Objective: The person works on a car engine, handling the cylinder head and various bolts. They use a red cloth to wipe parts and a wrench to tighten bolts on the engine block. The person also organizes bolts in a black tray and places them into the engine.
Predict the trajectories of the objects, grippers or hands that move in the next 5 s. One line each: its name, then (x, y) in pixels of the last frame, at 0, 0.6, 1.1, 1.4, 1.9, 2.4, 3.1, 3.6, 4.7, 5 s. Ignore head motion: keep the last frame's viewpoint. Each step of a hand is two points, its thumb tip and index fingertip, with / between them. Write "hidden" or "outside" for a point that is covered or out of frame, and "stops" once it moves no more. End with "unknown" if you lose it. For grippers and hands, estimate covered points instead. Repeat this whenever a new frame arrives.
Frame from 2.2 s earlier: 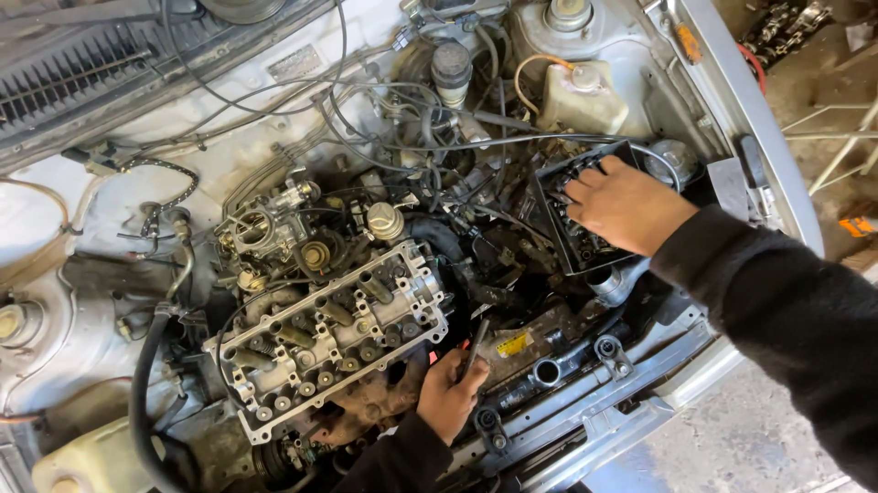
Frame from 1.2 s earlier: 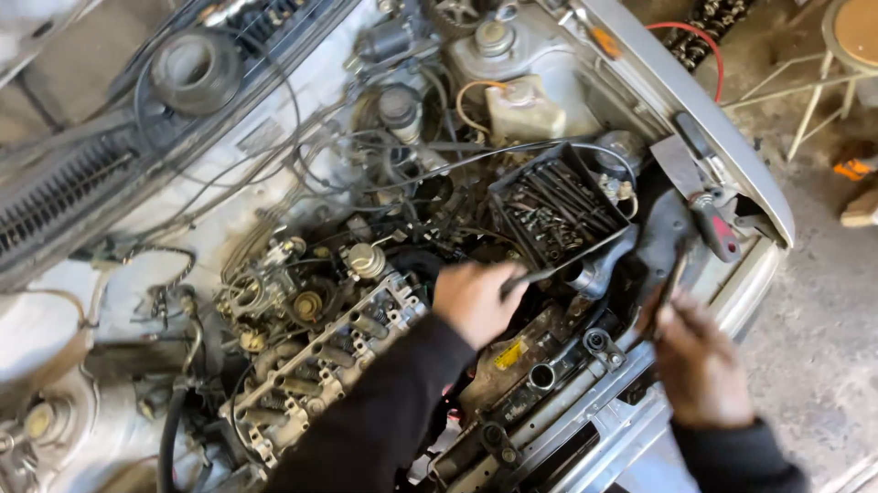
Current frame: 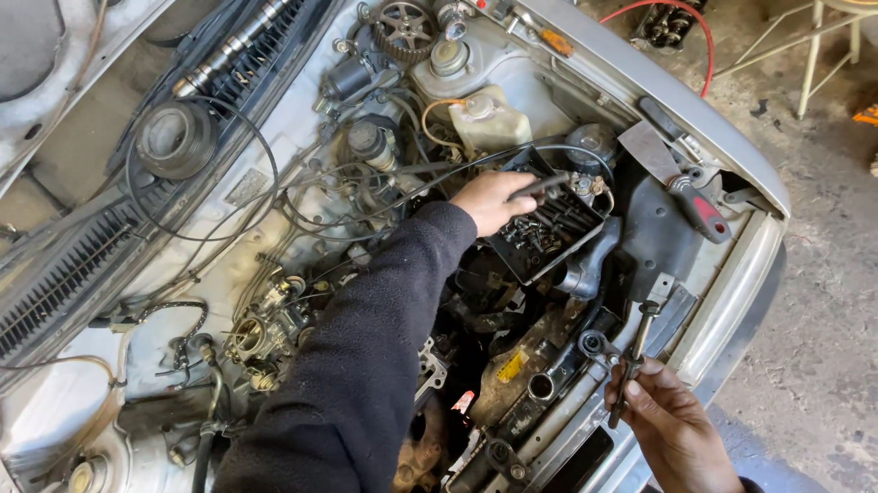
long dark head bolt: (540, 186) (440, 295) (387, 492) outside outside outside outside (321, 482) outside outside
long steel head bolt with washer: (632, 362) (577, 326) (448, 446) outside outside (425, 481) outside outside (430, 350) (423, 350)
long steel head bolt: hidden hidden (415, 456) outside outside outside hidden hidden hidden hidden
left hand: (534, 204)/(531, 200) (450, 290)/(456, 293) outside/(429, 479) outside outside outside outside (330, 490)/(317, 488) outside/(314, 484) outside/(309, 488)
right hand: (637, 387)/(628, 371) (544, 366)/(567, 347) (449, 482)/(460, 475) outside outside outside/(421, 491) outside outside (419, 364)/(419, 352) (414, 360)/(413, 352)

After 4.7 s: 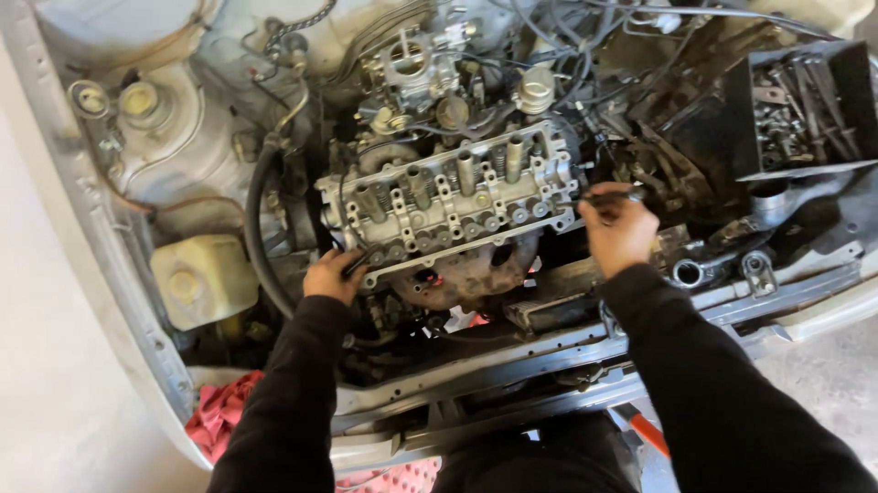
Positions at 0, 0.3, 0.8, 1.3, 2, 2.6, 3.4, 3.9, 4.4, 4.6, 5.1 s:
long dark head bolt: (355, 263) (356, 262) (355, 264) (354, 264) (356, 266) (358, 283) (353, 313) (354, 316) (362, 313) (366, 310) (369, 310)
long steel head bolt with washer: (610, 199) (586, 195) (565, 197) (560, 195) (557, 198) (551, 195) hidden hidden hidden hidden (547, 170)
left hand: (367, 269)/(359, 253) (367, 268)/(356, 253) (367, 267)/(358, 251) (367, 267)/(359, 253) (367, 270)/(355, 254) (364, 286)/(355, 273) (362, 308)/(349, 301) (362, 317)/(349, 307) (370, 312)/(359, 304) stops
right hand: (582, 205)/(596, 194) (566, 200)/(573, 192) (553, 212)/(566, 174) (552, 203)/(553, 192) (563, 207)/(553, 193) (546, 206)/(551, 192) (535, 200)/(535, 184) (537, 189)/(538, 177) (536, 183)/(535, 177) (539, 180)/(530, 177) (554, 166)/(566, 160)

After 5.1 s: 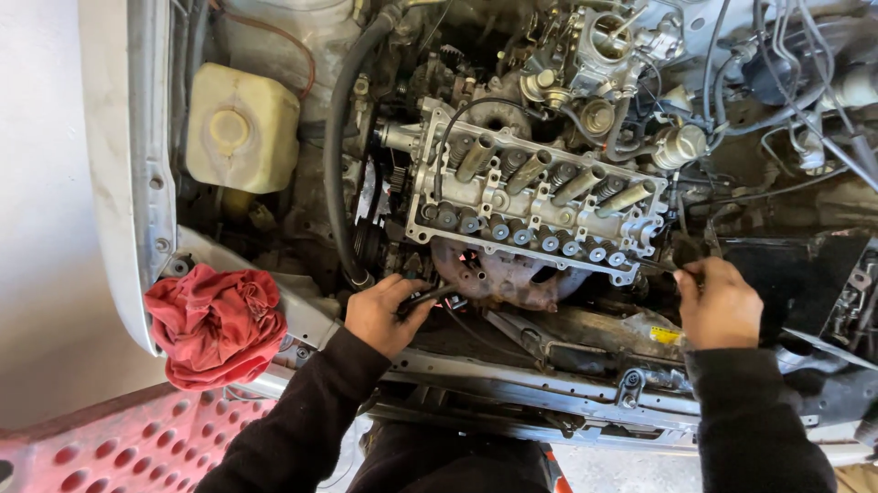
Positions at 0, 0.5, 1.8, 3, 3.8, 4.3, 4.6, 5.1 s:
long dark head bolt: (427, 297) (427, 297) (408, 125) (407, 121) (412, 148) (568, 298) (571, 330) (570, 315)
long steel head bolt with washer: (668, 268) (674, 228) hidden hidden hidden hidden hidden hidden
left hand: (430, 301)/(421, 282) (433, 300)/(424, 285) (419, 141)/(404, 134) (418, 139)/(401, 127) (437, 153)/(411, 131) (557, 305)/(560, 284) (587, 336)/(582, 327) (549, 326)/(550, 312)
right hand: (680, 271)/(694, 273) (730, 257)/(740, 258) (453, 127)/(462, 116) (435, 144)/(441, 123) (509, 228)/(535, 207) (600, 381)/(608, 366) (670, 372)/(668, 359) outside

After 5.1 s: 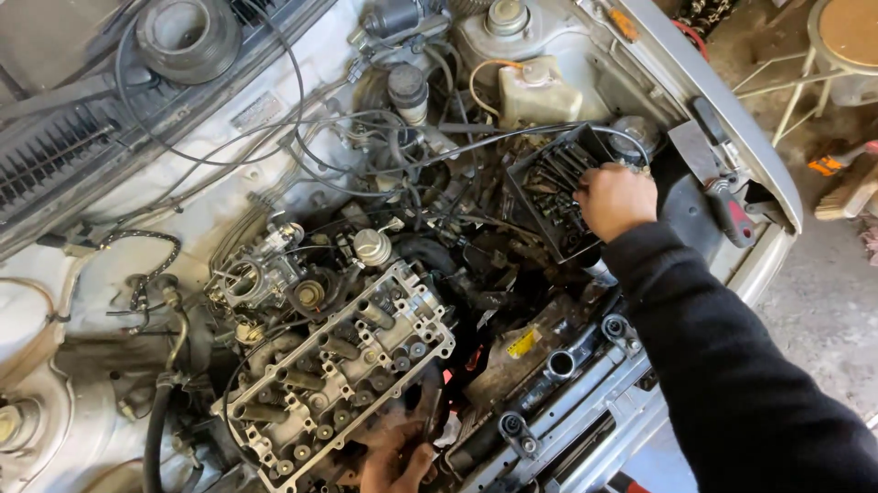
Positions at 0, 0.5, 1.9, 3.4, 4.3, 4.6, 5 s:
long dark head bolt: (436, 415) (433, 428) outside (271, 442) hidden hidden (288, 435)
dark steel head bolt: (587, 178) (573, 152) outside (270, 425) hidden hidden hidden
left hand: (424, 448)/(424, 430) (428, 457)/(421, 442) outside (284, 446)/(282, 434) (304, 434)/(298, 421) (303, 435)/(302, 414) (292, 445)/(281, 430)
right hand: (576, 194)/(586, 184) (576, 180)/(591, 172) outside (274, 434)/(275, 428) (343, 420)/(343, 403) (383, 433)/(386, 416) (424, 439)/(427, 417)

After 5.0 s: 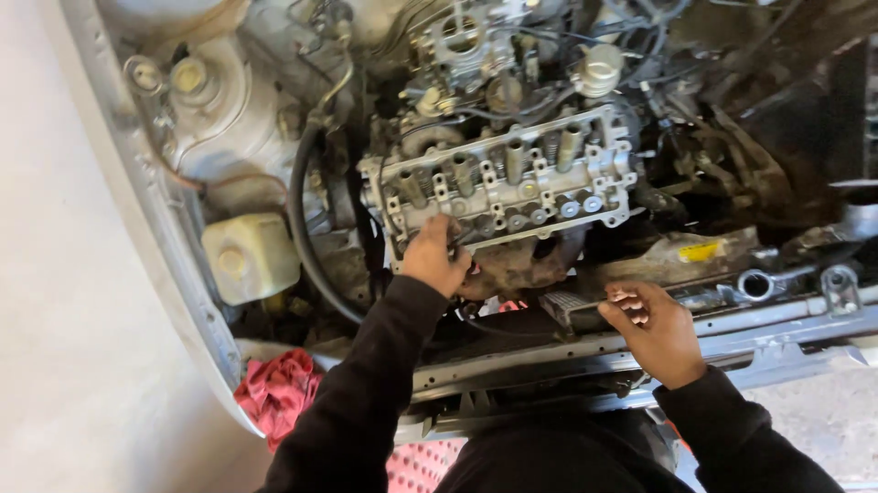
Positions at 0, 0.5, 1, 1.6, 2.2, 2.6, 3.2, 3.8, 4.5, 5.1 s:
long dark head bolt: (460, 238) hidden hidden hidden hidden hidden hidden (572, 190) (583, 165) (595, 206)
long steel head bolt: hidden hidden hidden hidden hidden hidden hidden hidden (626, 166) (615, 206)
left hand: (461, 249)/(455, 230) (622, 196)/(633, 188) (630, 204)/(636, 197) (628, 206)/(611, 185) (621, 196)/(619, 186) (634, 197)/(628, 191) (644, 195)/(643, 179) (596, 181)/(584, 167) (563, 146)/(556, 128) (594, 164)/(599, 154)
right hand: (605, 307)/(611, 290) (673, 320)/(679, 301) (742, 327)/(747, 309) (745, 327)/(748, 310) (666, 170)/(675, 154) (594, 148)/(606, 135) (599, 147)/(603, 131) (605, 146)/(603, 138) (651, 118)/(638, 126) (624, 157)/(606, 166)

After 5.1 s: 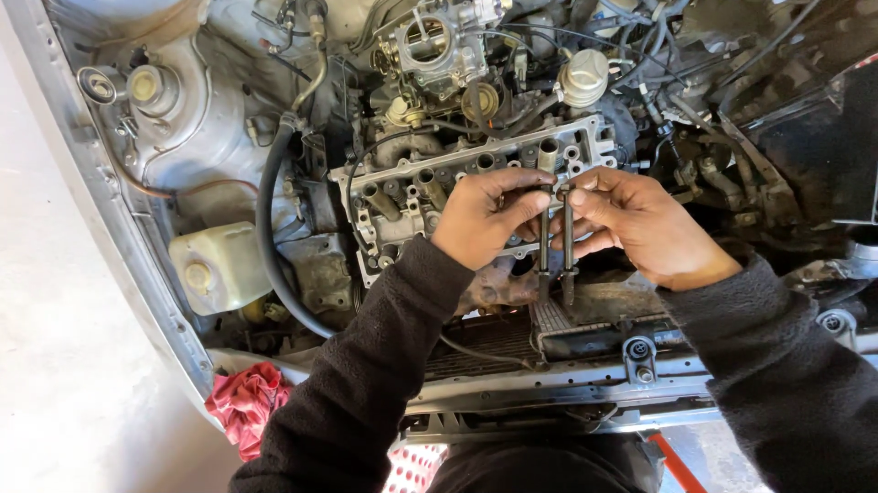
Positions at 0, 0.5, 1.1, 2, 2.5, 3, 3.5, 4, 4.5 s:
long dark head bolt: (545, 246) (557, 183) (599, 126) hidden hidden hidden hidden hidden hidden
long steel head bolt: (568, 246) (632, 202) (641, 206) hidden hidden hidden hidden hidden hidden
left hand: (543, 200)/(553, 186) (544, 156)/(545, 135) (596, 133)/(604, 112) (575, 158)/(596, 142) (584, 151)/(579, 153) (642, 158)/(657, 131) outside outside (847, 130)/(836, 115)
right hand: (578, 193)/(562, 199) (647, 182)/(652, 147) (640, 213)/(660, 199) (596, 242)/(601, 212) (599, 243)/(595, 227) (596, 240)/(597, 226) outside outside outside

